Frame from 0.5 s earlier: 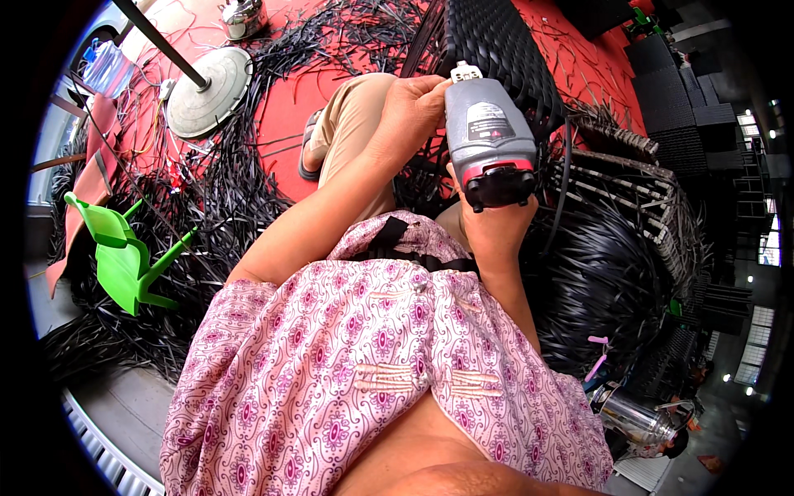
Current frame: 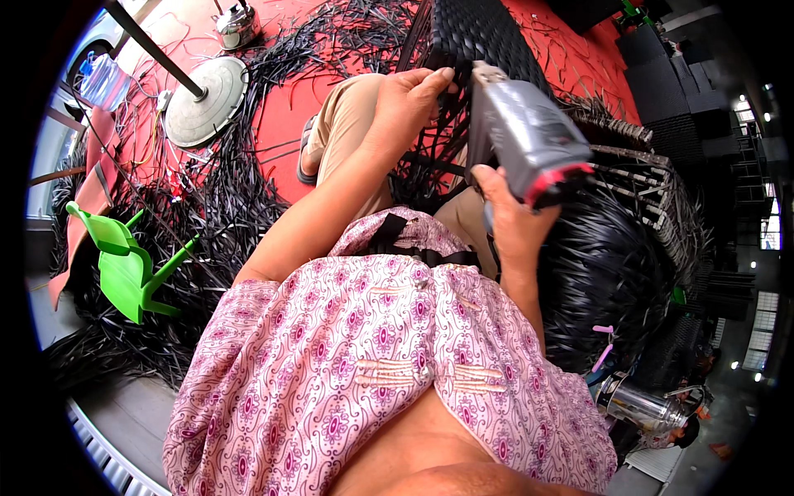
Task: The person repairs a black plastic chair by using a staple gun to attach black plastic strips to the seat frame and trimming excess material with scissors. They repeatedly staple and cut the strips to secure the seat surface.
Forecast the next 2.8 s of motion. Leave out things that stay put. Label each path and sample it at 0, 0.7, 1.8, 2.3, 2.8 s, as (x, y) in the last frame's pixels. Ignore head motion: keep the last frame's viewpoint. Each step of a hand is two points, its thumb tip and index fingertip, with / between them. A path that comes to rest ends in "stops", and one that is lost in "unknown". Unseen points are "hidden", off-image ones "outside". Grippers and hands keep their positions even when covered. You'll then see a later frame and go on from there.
gray pneumatic staple gun: (526, 136) (617, 279) (642, 288) stops
pink-handled scissors: (607, 343) (607, 343) (603, 339) (623, 344) (632, 310)
black woven plastic chair: (474, 62) (493, 99) (477, 94) (484, 104) (490, 110)
left hand: (450, 72)/(454, 94) (408, 42)/(413, 69) (419, 121)/(410, 118) (456, 138)/(446, 128) (449, 116)/(476, 122)
right hand: (489, 170)/(510, 159) (622, 273)/(643, 285) (606, 346)/(607, 353) (623, 353)/(620, 363) (623, 277)/(616, 267)

